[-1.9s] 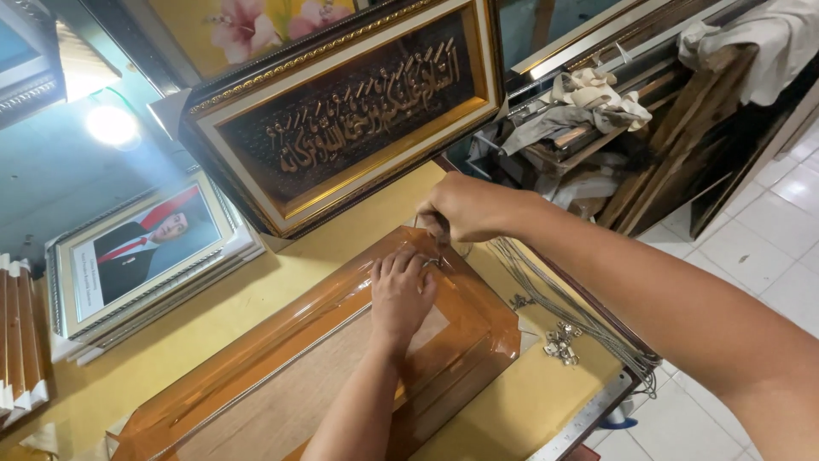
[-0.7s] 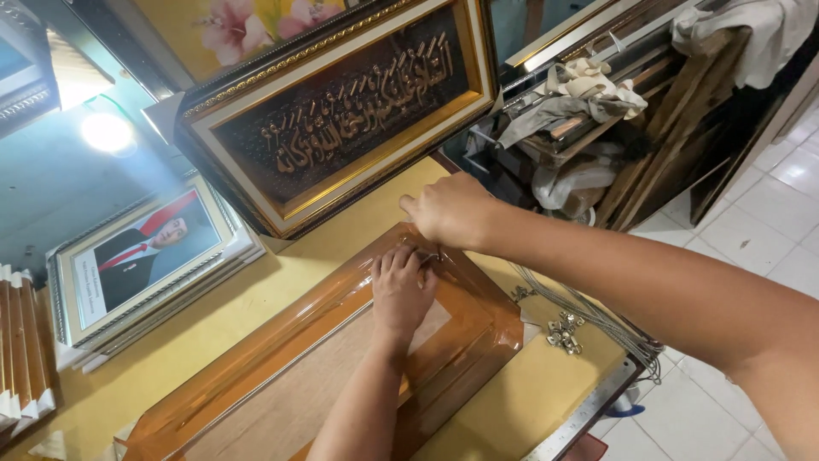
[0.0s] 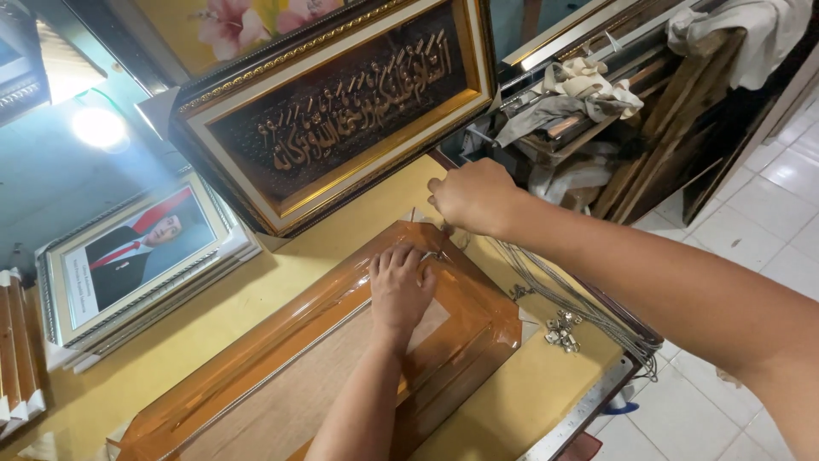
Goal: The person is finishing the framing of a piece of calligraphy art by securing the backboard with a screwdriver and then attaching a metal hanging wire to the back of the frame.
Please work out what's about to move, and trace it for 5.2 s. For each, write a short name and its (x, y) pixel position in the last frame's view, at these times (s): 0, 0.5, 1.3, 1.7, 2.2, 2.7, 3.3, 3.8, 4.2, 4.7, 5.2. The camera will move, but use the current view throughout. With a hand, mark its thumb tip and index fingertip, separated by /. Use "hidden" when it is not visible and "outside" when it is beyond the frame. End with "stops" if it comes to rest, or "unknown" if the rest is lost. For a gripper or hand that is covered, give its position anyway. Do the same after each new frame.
red and black screwdriver: (447, 228) (441, 242) (460, 233) (457, 234) (342, 383) outside outside (497, 358) (575, 282) (538, 259) (398, 339)
silver hanging wire: (282, 366) (283, 366) (284, 362) (293, 359) (225, 419) (186, 460) (221, 434) (259, 393) (288, 358) (290, 353) (295, 355)
small metal ring hanger: (443, 255) (443, 255) (443, 255) (439, 266) (285, 444) outside outside outside (350, 411) (380, 362) (382, 359)
left hand: (428, 270)/(422, 256) (430, 269)/(424, 252) (428, 263)/(426, 256) (421, 280)/(415, 271) (301, 441)/(294, 431) outside outside (339, 443)/(350, 431) (393, 383)/(399, 380) (377, 368)/(369, 368) (269, 410)/(267, 400)
right hand: (443, 214)/(447, 192) (454, 241)/(429, 243) (443, 250)/(449, 244) (435, 263)/(441, 256) (302, 421)/(305, 414) outside outside (468, 381)/(462, 378) (549, 299)/(544, 294) (518, 270)/(521, 279) (378, 361)/(398, 355)

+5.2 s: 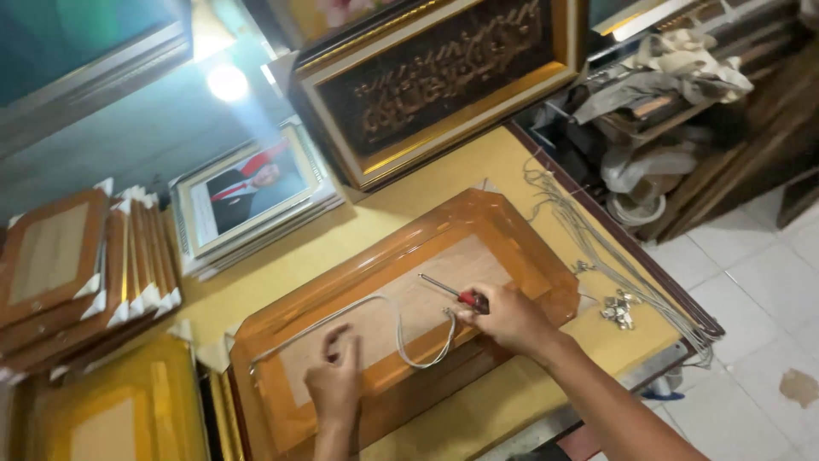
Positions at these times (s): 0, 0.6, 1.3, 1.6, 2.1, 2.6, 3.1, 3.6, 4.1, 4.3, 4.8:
red and black screwdriver: (468, 298) (383, 395) (325, 376) (337, 379) (346, 368) (360, 344) (349, 351) (351, 343) (340, 348) stops
silver hanging wire: (381, 298) (366, 298) (328, 335) (326, 336) (335, 334) (328, 338) (325, 342) (327, 337) (318, 344) stops
small metal ring hanger: (450, 314) (432, 327) stops
small metal ring hanger: (253, 373) (254, 361) (307, 399) (314, 404) (326, 397) (305, 395) (319, 391) (327, 385) (324, 383) (326, 387) (319, 386)
left hand: (352, 340)/(350, 331) (249, 377)/(248, 362) (302, 408)/(298, 402) (299, 419)/(296, 410) (304, 409)/(303, 404) (293, 410)/(291, 403) (303, 404)/(301, 400) (310, 404)/(309, 394) (317, 395)/(317, 384) (317, 397)/(321, 379) (307, 399)/(308, 394)
right hand: (451, 314)/(466, 312) (376, 416)/(378, 412) (303, 405)/(304, 390) (326, 409)/(326, 392) (340, 390)/(334, 387) (333, 381)/(340, 352) (328, 380)/(334, 369) (335, 381)/(343, 359) (323, 387)/(330, 361) stops

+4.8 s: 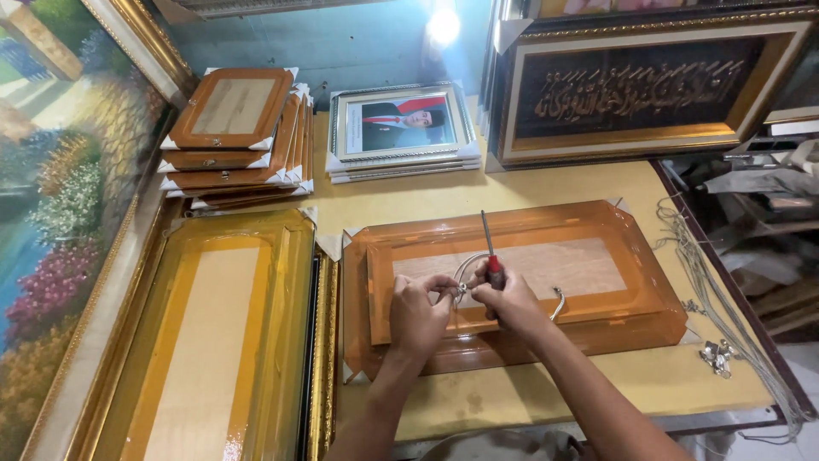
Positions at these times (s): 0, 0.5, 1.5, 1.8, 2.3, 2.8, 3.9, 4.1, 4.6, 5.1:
red and black screwdriver: (494, 265) (486, 262) (494, 264) (501, 264) (517, 257) (527, 250) (556, 235) (567, 240) (572, 279) (545, 264)
silver hanging wire: (477, 255) (471, 260) (476, 258) (480, 254) (471, 270) (470, 265) (494, 272) (506, 269) (517, 270) (508, 264)
small metal ring hanger: (459, 292) (466, 290) (469, 293) (464, 286) (444, 279) (434, 277) hidden hidden (464, 266) (464, 266)
left hand: (451, 296)/(454, 293) (461, 289)/(464, 285) (459, 293)/(462, 290) (452, 285)/(456, 285) (438, 282)/(441, 281) (429, 281)/(435, 278) (374, 275)/(376, 270) (347, 274)/(346, 269) (435, 291)/(437, 290) (482, 283)/(484, 277)
right hand: (470, 290)/(476, 273) (469, 294)/(475, 276) (472, 293)/(477, 277) (479, 287)/(476, 276) (485, 274)/(493, 264) (489, 258)/(499, 252) (535, 252)/(536, 241) (552, 258)/(550, 247) (565, 293)/(567, 288) (516, 274)/(515, 269)

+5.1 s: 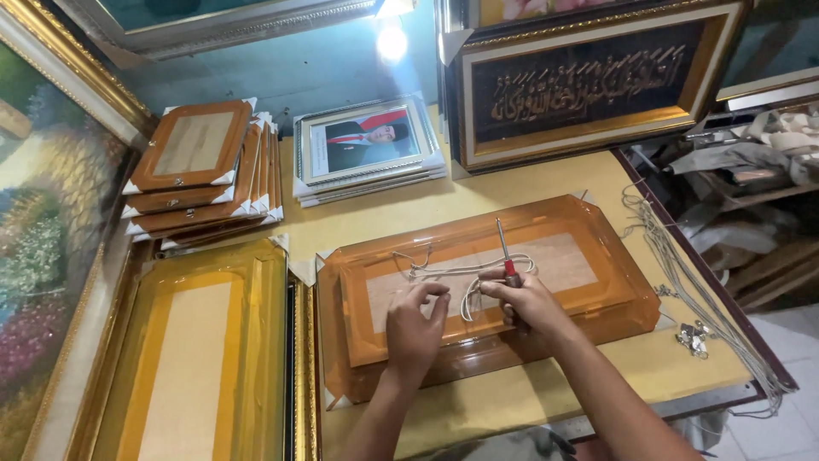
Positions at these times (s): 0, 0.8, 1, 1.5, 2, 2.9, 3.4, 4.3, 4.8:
red and black screwdriver: (509, 269) (488, 274) (491, 275) (487, 276) (586, 245) (518, 257) (483, 250) (491, 277) (478, 293)
silver hanging wire: (473, 273) (446, 276) (440, 278) (429, 287) (397, 272) (362, 291) (340, 304) (331, 306) (330, 305)
small metal ring hanger: hidden hidden hidden hidden hidden (489, 266) (454, 277) (477, 292) (464, 306)
left hand: (447, 296)/(448, 290) (446, 296)/(441, 290) (445, 299)/(442, 295) (432, 298)/(425, 297) (253, 289)/(260, 293) (432, 246)/(430, 276) (411, 271)/(410, 296) (410, 293)/(405, 292) (399, 300)/(399, 295)
right hand: (481, 282)/(482, 277) (461, 290)/(464, 284) (460, 295)/(467, 285) (459, 289)/(462, 287) (560, 242)/(563, 249) (495, 265)/(493, 269) (459, 278)/(463, 275) (478, 291)/(478, 279) (463, 306)/(463, 295)

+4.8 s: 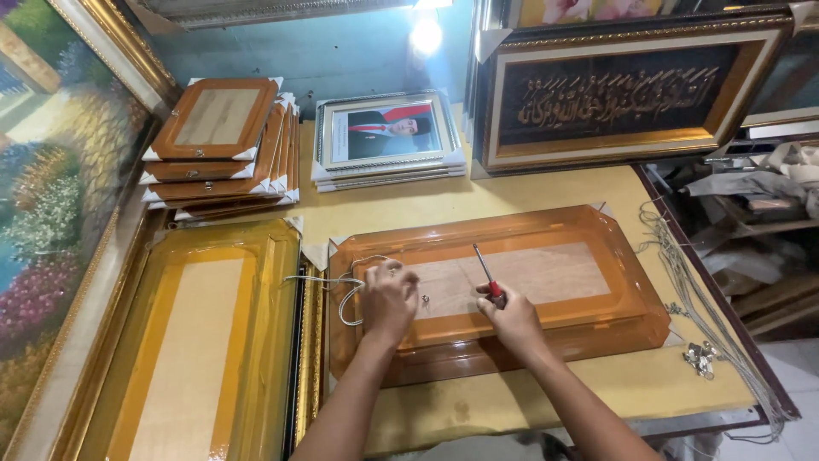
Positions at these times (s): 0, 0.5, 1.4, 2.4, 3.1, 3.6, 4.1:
red and black screwdriver: (494, 289) (479, 289) (495, 267) (497, 267) (491, 275) stops
small metal ring hanger: (479, 301) (453, 297) (461, 282) (471, 288) hidden hidden (470, 284)
small metal ring hanger: (425, 301) (447, 297) (456, 282) (465, 288) hidden hidden (465, 285)
left hand: (412, 289)/(413, 284) (449, 299)/(446, 298) (451, 283)/(455, 280) (462, 292)/(463, 284) (456, 288)/(459, 280) (456, 286)/(457, 284) (458, 291)/(464, 285)
right hand: (478, 301)/(477, 290) (452, 299)/(457, 294) (461, 286)/(466, 269) (469, 290)/(472, 273) (462, 279)/(465, 290) (465, 285)/(467, 293) (470, 288)/(467, 293)

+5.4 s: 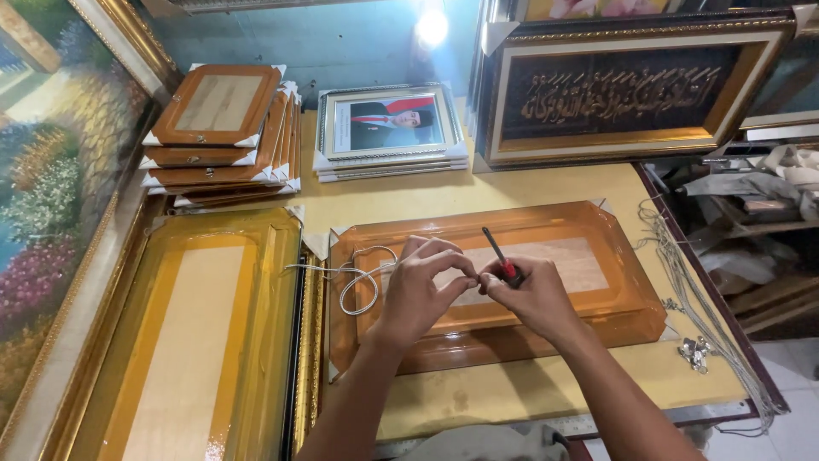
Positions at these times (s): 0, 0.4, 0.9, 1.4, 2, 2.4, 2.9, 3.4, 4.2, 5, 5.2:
red and black screwdriver: (508, 269) (506, 270) (504, 273) (513, 265) (504, 286) (521, 261) (493, 282) (502, 277) (500, 272) (477, 300) (492, 286)
small metal ring hanger: (480, 278) (479, 279) (476, 282) (482, 282) (481, 270) (485, 274) (469, 286) (456, 295) (456, 295) (456, 295) hidden
small metal ring hanger: (476, 278) (476, 279) (472, 282) (477, 282) (477, 272) (480, 275) (457, 284) (439, 291) (465, 279) (440, 287) hidden
left hand: (471, 283)/(472, 276) (469, 279)/(468, 281) (466, 283)/(465, 280) (468, 285)/(469, 286) (481, 279)/(479, 265) (476, 279)/(480, 270) (449, 291)/(452, 293) (433, 295)/(438, 280) (461, 286)/(464, 277) (454, 312)/(457, 306) (462, 300)/(464, 295)
right hand: (479, 281)/(479, 278) (480, 283)/(482, 281) (477, 289)/(479, 286) (484, 279)/(486, 277) (485, 282)/(483, 276) (489, 270)/(490, 277) (475, 293)/(476, 286) (498, 290)/(498, 277) (470, 279)/(478, 279) (473, 315)/(475, 316) (468, 298)/(473, 295)

